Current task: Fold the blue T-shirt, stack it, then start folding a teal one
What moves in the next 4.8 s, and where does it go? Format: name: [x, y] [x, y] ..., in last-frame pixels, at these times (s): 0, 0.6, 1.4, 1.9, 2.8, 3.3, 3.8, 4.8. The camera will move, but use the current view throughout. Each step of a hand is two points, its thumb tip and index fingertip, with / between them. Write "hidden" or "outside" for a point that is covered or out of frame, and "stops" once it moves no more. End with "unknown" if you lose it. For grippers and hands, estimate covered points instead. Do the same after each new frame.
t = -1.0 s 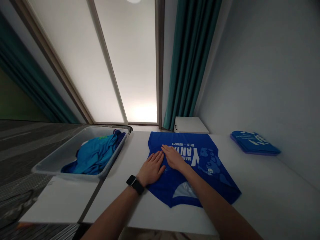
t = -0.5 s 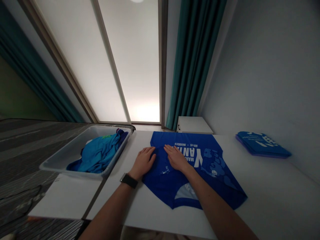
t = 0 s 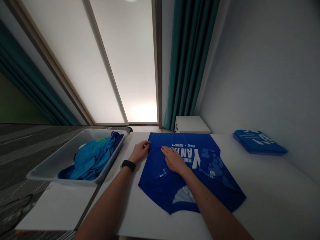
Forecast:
left hand: [149, 145]/[151, 144] [149, 147]/[151, 147] [165, 162]/[165, 150] [150, 150]/[151, 142] [154, 160]/[152, 148] [154, 160]/[153, 149] [152, 159]/[153, 149] [152, 158]/[152, 147]
right hand: [167, 156]/[160, 149] [164, 157]/[162, 149] [168, 157]/[166, 149] [168, 156]/[166, 149] [167, 156]/[167, 148] [155, 158]/[155, 148] [155, 159]/[156, 149] [162, 161]/[164, 150]

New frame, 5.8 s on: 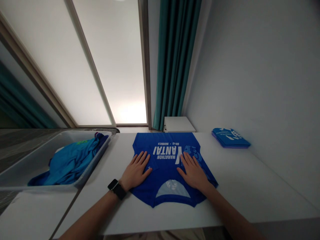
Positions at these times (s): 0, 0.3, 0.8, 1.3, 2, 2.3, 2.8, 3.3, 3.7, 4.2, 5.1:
blue marathon T-shirt: [169, 163] [169, 164] [169, 167] [169, 170] stops
left hand: [151, 169]/[151, 155] [151, 170]/[150, 156] [150, 174]/[149, 159] [147, 175]/[146, 161] [137, 169]/[138, 155] [137, 169]/[138, 156] [126, 156]/[129, 149] [130, 162]/[133, 153] [129, 161]/[130, 152] [132, 166]/[136, 155] [143, 164]/[144, 153]

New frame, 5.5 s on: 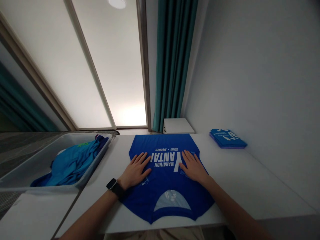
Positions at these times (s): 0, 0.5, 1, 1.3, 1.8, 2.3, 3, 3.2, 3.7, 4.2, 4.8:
blue marathon T-shirt: [167, 170] [166, 171] [166, 177] [167, 176] [165, 171] [164, 170] [164, 170] [164, 170] [165, 170] stops
left hand: [150, 170]/[152, 157] [150, 170]/[151, 157] [148, 179]/[150, 164] [143, 161]/[143, 151] [156, 153]/[157, 144] [151, 148]/[151, 141] [140, 142]/[139, 136] [140, 141]/[139, 137] [150, 154]/[149, 146] unknown
right hand: [180, 163]/[183, 153] [180, 166]/[182, 155] [181, 173]/[183, 161] [181, 161]/[183, 152] [164, 149]/[165, 142] unknown

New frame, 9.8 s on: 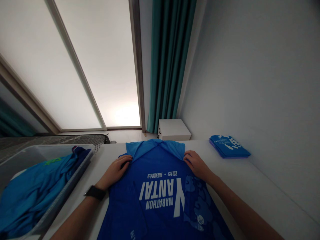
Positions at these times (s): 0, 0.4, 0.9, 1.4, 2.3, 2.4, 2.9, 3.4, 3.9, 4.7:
left hand: [131, 163]/[133, 161] [130, 163]/[133, 162] [120, 154]/[123, 153] [128, 143]/[126, 144] [131, 144]/[130, 145] [135, 149]/[135, 149] [139, 160]/[140, 160] [140, 159]/[140, 160] [140, 159]/[140, 160] [124, 133]/[123, 133]
right hand: [186, 160]/[183, 162] [185, 165]/[183, 166] [186, 165]/[182, 163] [185, 164]/[182, 164] [185, 164]/[182, 164] [185, 165]/[182, 164] [185, 165]/[182, 164] [191, 150]/[187, 149] [182, 144]/[183, 145] [189, 131]/[189, 130]

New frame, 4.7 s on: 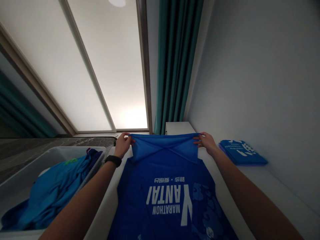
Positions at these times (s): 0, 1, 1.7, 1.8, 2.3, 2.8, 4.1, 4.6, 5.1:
left hand: [132, 136]/[131, 136] [130, 139]/[129, 140] [132, 163]/[134, 160] [132, 164]/[135, 159] [133, 163]/[134, 161] [133, 163]/[134, 164] [131, 165]/[132, 166] [128, 161]/[131, 162] [130, 164]/[133, 162]
right hand: [197, 135]/[197, 134] [201, 141]/[200, 141] [201, 159]/[197, 155] [200, 159]/[198, 156] [199, 158]/[198, 158] [198, 158]/[197, 158] [201, 157]/[203, 159] [201, 158]/[198, 157] [200, 159]/[197, 158]

